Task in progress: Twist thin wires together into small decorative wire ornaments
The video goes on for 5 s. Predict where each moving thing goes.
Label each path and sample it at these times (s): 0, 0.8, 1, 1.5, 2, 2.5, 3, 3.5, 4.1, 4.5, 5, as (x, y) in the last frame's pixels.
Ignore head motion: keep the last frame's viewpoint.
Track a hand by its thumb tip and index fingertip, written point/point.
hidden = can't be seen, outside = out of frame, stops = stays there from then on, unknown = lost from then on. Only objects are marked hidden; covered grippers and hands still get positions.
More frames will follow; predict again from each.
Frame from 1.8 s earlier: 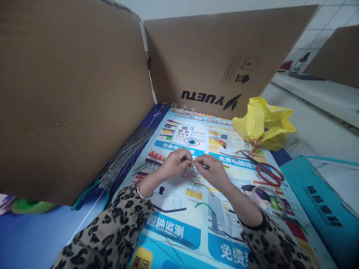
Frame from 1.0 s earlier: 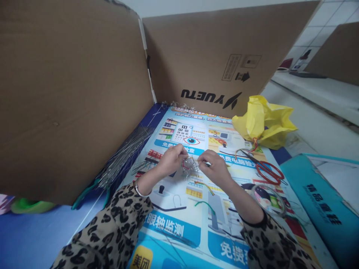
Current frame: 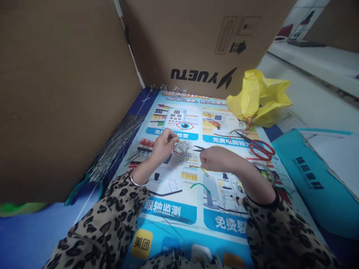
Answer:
silver wire ornament: (182, 149) (183, 148) (183, 144) (185, 148) (183, 148) (185, 152) (187, 151) (186, 146) (187, 139) (187, 142) (187, 145)
green twist tie: hidden hidden hidden hidden hidden (199, 157) (195, 153) (195, 151) (192, 147) stops
left hand: (177, 138)/(175, 139) (177, 137)/(175, 137) (177, 137)/(175, 138) (180, 138)/(178, 139) (176, 136)/(175, 137) (181, 145)/(181, 146) (181, 144)/(182, 147) (179, 139)/(180, 143) (179, 138)/(180, 140) (181, 138)/(180, 143) (186, 140)/(181, 138)
right hand: (206, 163)/(207, 166) (207, 164)/(206, 168) (207, 163)/(207, 167) (205, 181)/(202, 182) (196, 183)/(192, 184) (200, 152)/(203, 152) (197, 150)/(200, 151) (200, 150)/(200, 152) (198, 148)/(195, 151) (198, 150)/(193, 153) (197, 150)/(192, 151)

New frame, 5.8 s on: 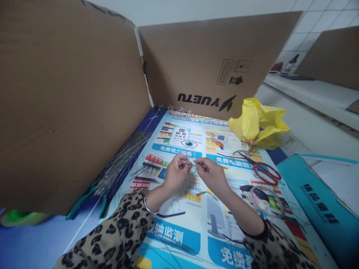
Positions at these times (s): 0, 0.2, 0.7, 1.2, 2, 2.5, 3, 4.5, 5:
silver wire ornament: (191, 161) (191, 160) (192, 161) (191, 160) (192, 160) (192, 160) (191, 161) (192, 171) (192, 172)
left hand: (192, 166)/(188, 161) (192, 166)/(190, 163) (192, 166)/(190, 163) (192, 168)/(193, 165) (188, 168)/(195, 164) (189, 168)/(195, 164) (185, 168)/(188, 170) (193, 164)/(193, 165) (193, 172)/(193, 175)
right hand: (199, 167)/(194, 163) (199, 164)/(194, 163) (202, 163)/(198, 163) (199, 167)/(197, 170) (194, 167)/(192, 168) (193, 166)/(192, 167) (194, 168)/(190, 167) (196, 166)/(197, 169) (194, 168)/(197, 174)

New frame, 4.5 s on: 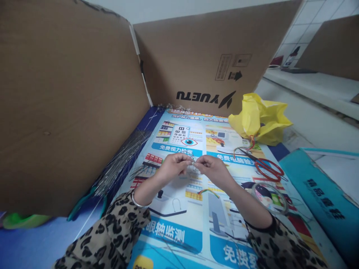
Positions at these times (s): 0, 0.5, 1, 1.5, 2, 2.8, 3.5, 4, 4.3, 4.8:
left hand: (193, 162)/(192, 163) (192, 170)/(192, 173) (192, 162)/(188, 163) (194, 165)/(189, 166) (193, 163)/(186, 163) (189, 166)/(186, 164) (187, 163)/(189, 166) (188, 163)/(191, 165) (182, 156)/(184, 159) (182, 160)/(182, 161)
right hand: (195, 164)/(197, 167) (194, 166)/(197, 171) (195, 165)/(192, 160) (196, 164)/(193, 167) (193, 169)/(191, 170) (196, 166)/(191, 164) (196, 164)/(192, 161) (195, 165)/(191, 166) (200, 165)/(195, 168) (200, 164)/(196, 164)

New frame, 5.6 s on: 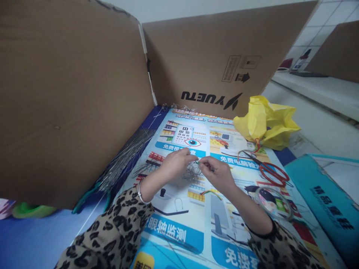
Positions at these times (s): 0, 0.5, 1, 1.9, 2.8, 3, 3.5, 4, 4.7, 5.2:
left hand: (188, 162)/(196, 160) (189, 161)/(191, 165) (187, 170)/(187, 174) (196, 158)/(193, 166) (187, 164)/(193, 168) (188, 165)/(191, 168) (192, 168)/(192, 173) (194, 166)/(190, 164) (191, 165)/(190, 167) (189, 162)/(190, 165)
right hand: (203, 165)/(199, 166) (202, 165)/(200, 166) (207, 164)/(202, 165) (204, 166)/(201, 169) (199, 168)/(196, 167) (200, 165)/(195, 159) (199, 167)/(197, 168) (199, 169)/(197, 170) (201, 165)/(196, 163) (201, 165)/(198, 169)

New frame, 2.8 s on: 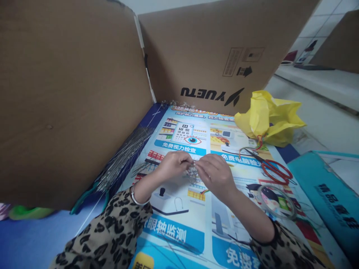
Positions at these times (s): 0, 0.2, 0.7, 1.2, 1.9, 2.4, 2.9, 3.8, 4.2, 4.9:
silver wire ornament: (193, 174) (194, 172) (193, 174) (193, 173) (195, 177) (194, 174) (194, 167) (194, 170) (193, 164) (197, 164)
green twist tie: hidden hidden hidden hidden (195, 162) (193, 164) (189, 162) (188, 164) (186, 159) (190, 161)
left hand: (186, 163)/(192, 166) (188, 164)/(190, 167) (191, 166)/(192, 172) (193, 165)/(189, 163) (191, 164)/(190, 165) (189, 161)/(190, 164) (185, 157)/(185, 159) (184, 169)/(188, 162) (182, 163)/(187, 156) (187, 166)/(188, 162)
right hand: (198, 167)/(195, 166) (200, 163)/(195, 158) (198, 166)/(197, 167) (199, 167)/(197, 169) (201, 163)/(196, 161) (201, 164)/(198, 167) (205, 164)/(203, 169) (202, 164)/(199, 165) (217, 184)/(219, 187) (218, 190)/(215, 192)

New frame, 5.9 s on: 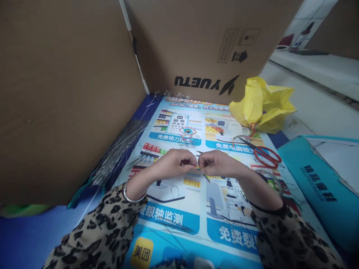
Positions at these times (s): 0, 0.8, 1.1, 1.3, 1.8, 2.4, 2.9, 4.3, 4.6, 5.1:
silver wire ornament: (188, 137) (188, 137) (188, 137) (188, 137) (188, 137) (188, 137) (188, 140) (198, 153) stops
red twist tie: (197, 168) (188, 166) (178, 163) (186, 166) (200, 164) (199, 174) (203, 161) (217, 150) (211, 146) (204, 148)
green twist tie: (205, 176) (204, 167) (211, 185) (195, 175) stops
yellow twist tie: (201, 170) (208, 171) (207, 179) (205, 177) (201, 173) (195, 168) stops
left hand: (192, 167)/(196, 168) (182, 166)/(185, 169) (177, 157)/(179, 160) (183, 157)/(186, 159) (186, 154)/(186, 155) (179, 146)/(181, 138) (187, 136)/(184, 133) (189, 158)/(189, 159) (188, 160)/(191, 162) (188, 163)/(192, 166)
right hand: (204, 173)/(204, 172) (210, 169)/(209, 169) (210, 175)/(215, 178) (204, 157)/(198, 158) (197, 157)/(196, 165) (194, 169)/(193, 173) (199, 158)/(197, 162) (209, 144)/(208, 147) (209, 143)/(207, 145) (202, 145)/(200, 148)

